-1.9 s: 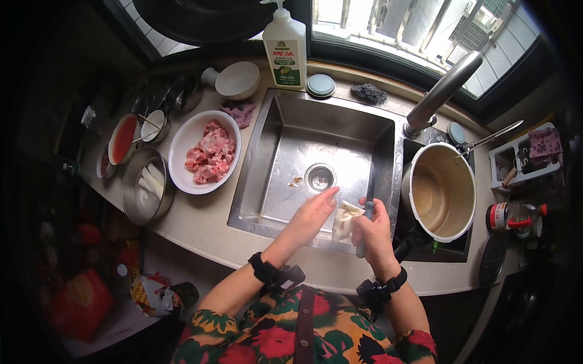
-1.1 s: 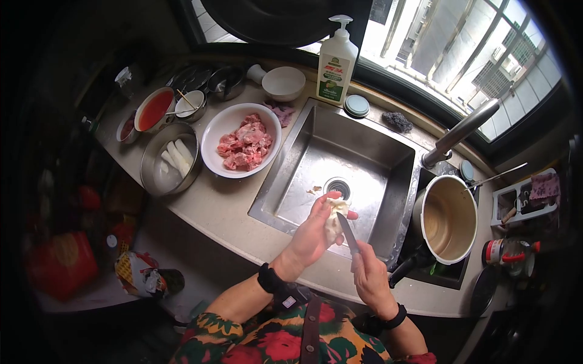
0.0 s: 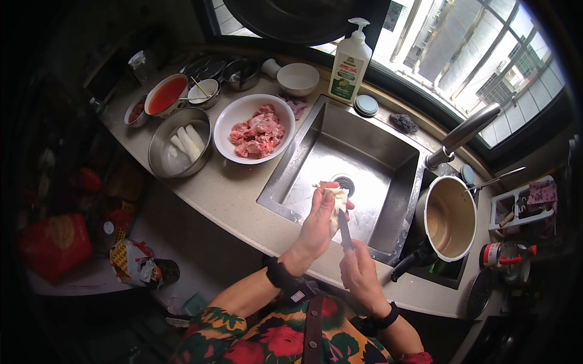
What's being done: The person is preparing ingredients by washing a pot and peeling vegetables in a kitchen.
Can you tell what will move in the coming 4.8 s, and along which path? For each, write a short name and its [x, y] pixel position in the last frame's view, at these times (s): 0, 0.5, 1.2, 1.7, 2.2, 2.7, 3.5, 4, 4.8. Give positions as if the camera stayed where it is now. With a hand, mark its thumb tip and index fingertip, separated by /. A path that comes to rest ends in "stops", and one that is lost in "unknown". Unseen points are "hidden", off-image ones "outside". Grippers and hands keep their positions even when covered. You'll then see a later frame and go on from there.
paring knife with green handle: [347, 243] [345, 239] [358, 236] [373, 221] [378, 219] stops
peeled white yam piece: [338, 205] [338, 203] [345, 199] [348, 207] [362, 214] [368, 216] [365, 210] [365, 219] [364, 222]
left hand: [326, 190]/[335, 181] [329, 187]/[338, 183] [338, 188]/[342, 181] [344, 199]/[350, 183] [355, 209]/[360, 196] [364, 211]/[373, 205] [361, 206]/[365, 200] [334, 188]/[333, 185] [351, 206]/[355, 200]
right hand: [346, 248]/[343, 243] [346, 243]/[341, 241] [365, 231]/[351, 232] [364, 224]/[368, 218] [365, 225]/[377, 212] [371, 230]/[382, 216] [367, 224]/[377, 214] [369, 224]/[372, 216] [369, 229]/[369, 217]

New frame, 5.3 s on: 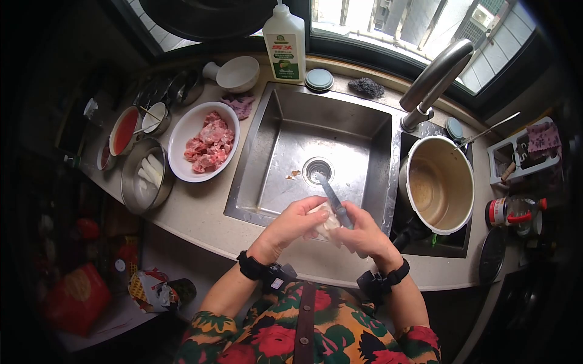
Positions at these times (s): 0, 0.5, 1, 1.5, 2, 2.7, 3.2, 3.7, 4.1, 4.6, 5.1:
paring knife with green handle: [339, 208] [346, 224] [342, 217] [341, 217] [334, 213] [329, 215] [338, 229] [329, 222] [327, 237] [321, 215] [315, 215]
peeled white yam piece: [324, 220] [308, 197] [313, 211] [313, 213] [309, 213] [313, 215] [304, 202] [309, 196] [308, 192] [298, 197] [297, 199]
left hand: [325, 208]/[330, 198] [303, 192]/[300, 184] [311, 204]/[308, 198] [311, 208]/[308, 199] [306, 208]/[304, 198] [311, 211]/[308, 202] [303, 205]/[299, 192] [309, 201]/[308, 191] [307, 202]/[315, 193] [295, 201]/[300, 189] [289, 196]/[296, 190]
right hand: [333, 224]/[332, 210] [349, 230]/[349, 218] [345, 224]/[344, 212] [343, 225]/[342, 212] [338, 223]/[335, 214] [334, 223]/[329, 220] [341, 237]/[342, 223] [331, 230]/[323, 225] [327, 224]/[311, 227] [323, 216]/[312, 215] [317, 225]/[316, 210]

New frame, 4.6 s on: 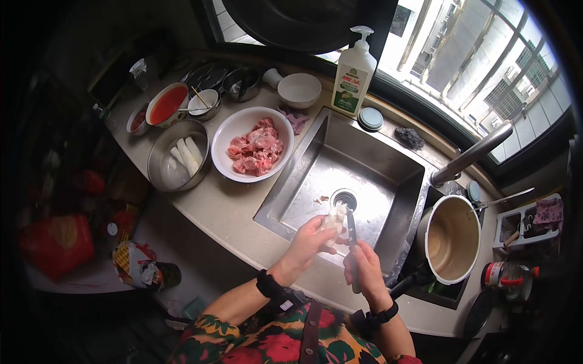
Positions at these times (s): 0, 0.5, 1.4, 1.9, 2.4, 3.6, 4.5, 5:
paring knife with green handle: [353, 243] [345, 242] [327, 231] [328, 234] [377, 229] [396, 212] [393, 214] [355, 223]
peeled white yam piece: [334, 221] [332, 223] [174, 166] [179, 173] stops
left hand: [334, 225]/[339, 215] [328, 219]/[333, 215] [185, 171]/[186, 160] [336, 207]/[342, 214] [380, 208]/[386, 204] [400, 187]/[400, 190] [400, 192]/[402, 194] [362, 209]/[362, 206]
right hand: [355, 244]/[343, 241] [344, 251]/[346, 237] [324, 239]/[330, 222] [332, 241]/[354, 215] [507, 165]/[505, 158] [443, 173]/[442, 172] [418, 185]/[416, 193] [464, 158]/[461, 158]

